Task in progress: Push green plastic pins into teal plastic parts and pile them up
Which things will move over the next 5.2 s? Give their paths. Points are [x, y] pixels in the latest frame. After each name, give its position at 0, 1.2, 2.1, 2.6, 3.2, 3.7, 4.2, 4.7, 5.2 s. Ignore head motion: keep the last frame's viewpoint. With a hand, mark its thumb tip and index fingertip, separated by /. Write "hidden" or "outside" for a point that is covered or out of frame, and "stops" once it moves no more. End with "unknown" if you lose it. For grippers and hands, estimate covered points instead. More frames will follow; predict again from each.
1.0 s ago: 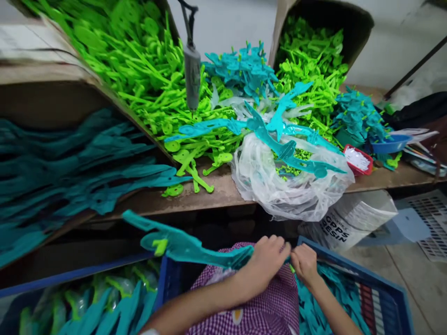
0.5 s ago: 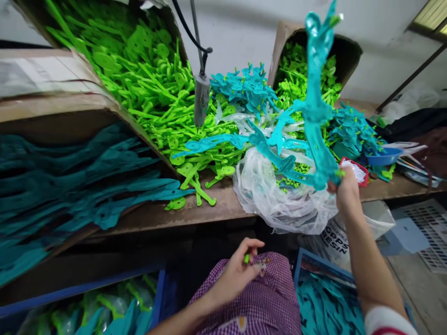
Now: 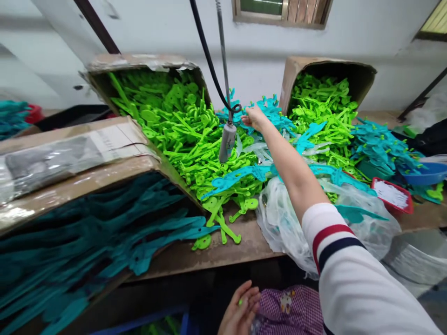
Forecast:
teal plastic bow-shaped part: [334, 210] [326, 195] [279, 244] [276, 244] [273, 244] [273, 247] [271, 252] [269, 259] [268, 257]
small green plastic pin: [240, 301] [355, 266] hidden hidden hidden hidden hidden hidden hidden
small green plastic pin: hidden hidden hidden hidden hidden hidden [316, 218] [276, 240] [220, 237]
left hand: [248, 295]/[249, 283] [333, 208]/[349, 204] [298, 256]/[298, 237] [297, 255]/[297, 237] [297, 255]/[297, 237] [300, 261]/[297, 240] [303, 255]/[301, 240] [238, 262]/[231, 253] [222, 256]/[218, 249]
right hand: [243, 102]/[242, 109] [360, 269]/[352, 265] [321, 235]/[316, 233] [315, 231]/[311, 230] [307, 232]/[305, 231] [316, 220]/[314, 219] [317, 218]/[319, 218] [274, 241]/[271, 237] [222, 240]/[222, 241]

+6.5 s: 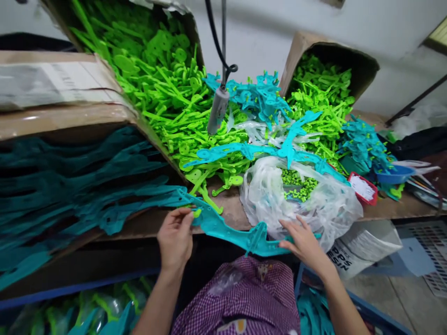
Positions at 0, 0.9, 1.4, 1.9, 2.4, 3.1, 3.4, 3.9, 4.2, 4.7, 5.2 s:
teal plastic bow-shaped part: [256, 240] [266, 83] hidden hidden hidden hidden hidden hidden hidden hidden hidden
teal plastic bow-shaped part: [287, 149] [287, 149] [288, 149] [286, 167] [283, 193] [264, 222] [263, 225] stops
small green plastic pin: hidden hidden hidden hidden hidden hidden hidden [219, 215] [216, 226] hidden hidden
left hand: [191, 214]/[186, 212] [231, 216]/[232, 207] [232, 215]/[234, 208] [235, 217]/[238, 209] [258, 210]/[246, 181] [217, 222]/[215, 215] [216, 222]/[215, 216] [208, 222]/[214, 220] stops
right hand: [282, 242]/[278, 221] [276, 93]/[275, 92] [291, 135]/[297, 139] unknown

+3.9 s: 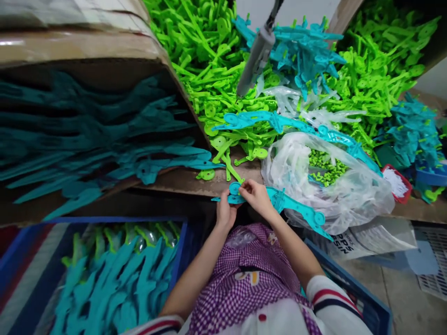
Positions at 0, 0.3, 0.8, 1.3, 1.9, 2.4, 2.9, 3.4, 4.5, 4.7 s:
teal plastic bow-shaped part: [279, 200] [277, 201] [276, 201] [277, 201] [262, 198] [255, 189] [256, 190] [254, 189] [338, 147] [420, 60]
small green plastic pin: [242, 184] [237, 193] hidden hidden [212, 201] [199, 198] [200, 201] hidden hidden hidden
left hand: [230, 189]/[235, 188] [230, 188]/[233, 190] [230, 189]/[232, 191] [231, 189]/[233, 190] [210, 193]/[214, 190] [205, 191]/[205, 187] [204, 194]/[201, 188] unknown
right hand: [238, 188]/[238, 189] [238, 195]/[235, 192] [237, 195]/[234, 192] [234, 199]/[231, 197] [315, 174]/[314, 172] [315, 196]/[311, 191] [303, 208]/[298, 204] [299, 208]/[292, 204] [362, 198]/[356, 195] [392, 142]/[383, 149]

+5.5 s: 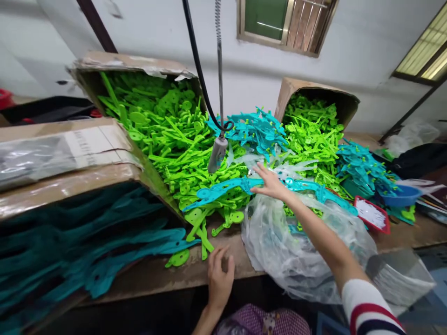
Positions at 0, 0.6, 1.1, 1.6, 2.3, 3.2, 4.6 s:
teal plastic bow-shaped part: [248, 185] [242, 203] [243, 252] [256, 283] [255, 258] [246, 286] [242, 216]
left hand: [232, 256]/[230, 246] [237, 234]/[229, 219] [241, 261]/[234, 240] [229, 304]/[216, 260] [247, 296]/[246, 285] [226, 323]/[225, 306] [257, 256]/[250, 243]
right hand: [257, 178]/[258, 164] [250, 229]/[244, 200] [259, 225]/[255, 221] [274, 278]/[276, 256] [313, 230]/[312, 232] [291, 246]/[286, 244] [305, 236]/[302, 229]

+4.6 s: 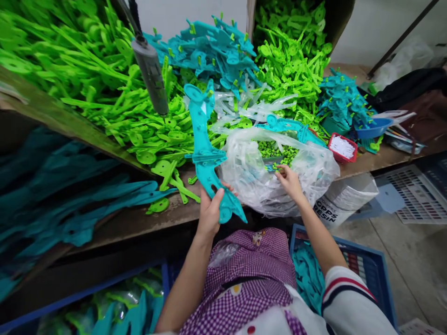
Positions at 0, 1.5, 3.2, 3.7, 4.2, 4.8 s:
teal plastic bow-shaped part: [205, 158] [220, 151] hidden hidden hidden hidden
teal plastic bow-shaped part: [303, 133] [303, 133] hidden hidden [247, 199] [246, 200]
left hand: [224, 190]/[217, 182] [234, 176]/[236, 176] [239, 206]/[243, 203] [240, 221]/[221, 186] [201, 209]/[189, 209] [205, 206]/[198, 203]
right hand: [277, 173]/[276, 168] [247, 202]/[240, 196] unknown

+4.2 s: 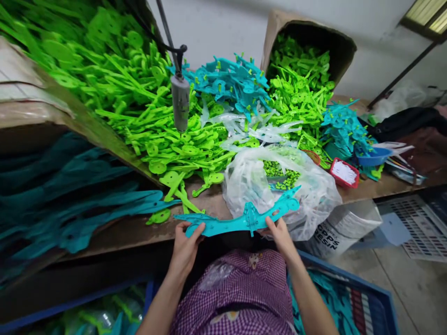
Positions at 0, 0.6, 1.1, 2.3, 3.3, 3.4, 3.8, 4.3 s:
teal plastic bow-shaped part: [250, 219] [249, 219] [249, 219] [249, 220] [244, 223] [244, 221] [242, 223] [232, 227]
small green plastic pin: hidden hidden [217, 212] hidden [187, 222] [188, 219] [183, 219] [166, 228]
left hand: [203, 225]/[191, 223] [207, 222]/[200, 218] [206, 222]/[201, 216] [205, 223]/[200, 218] [199, 225]/[190, 221] [200, 224]/[192, 219] [197, 224]/[186, 218] [181, 232]/[169, 225]
right hand: [267, 221]/[259, 218] [282, 191]/[282, 188] [224, 213]/[221, 211] [199, 219]/[194, 218] [278, 186]/[276, 187] [279, 188]/[277, 187] [281, 188]/[278, 187] [283, 190]/[280, 190]

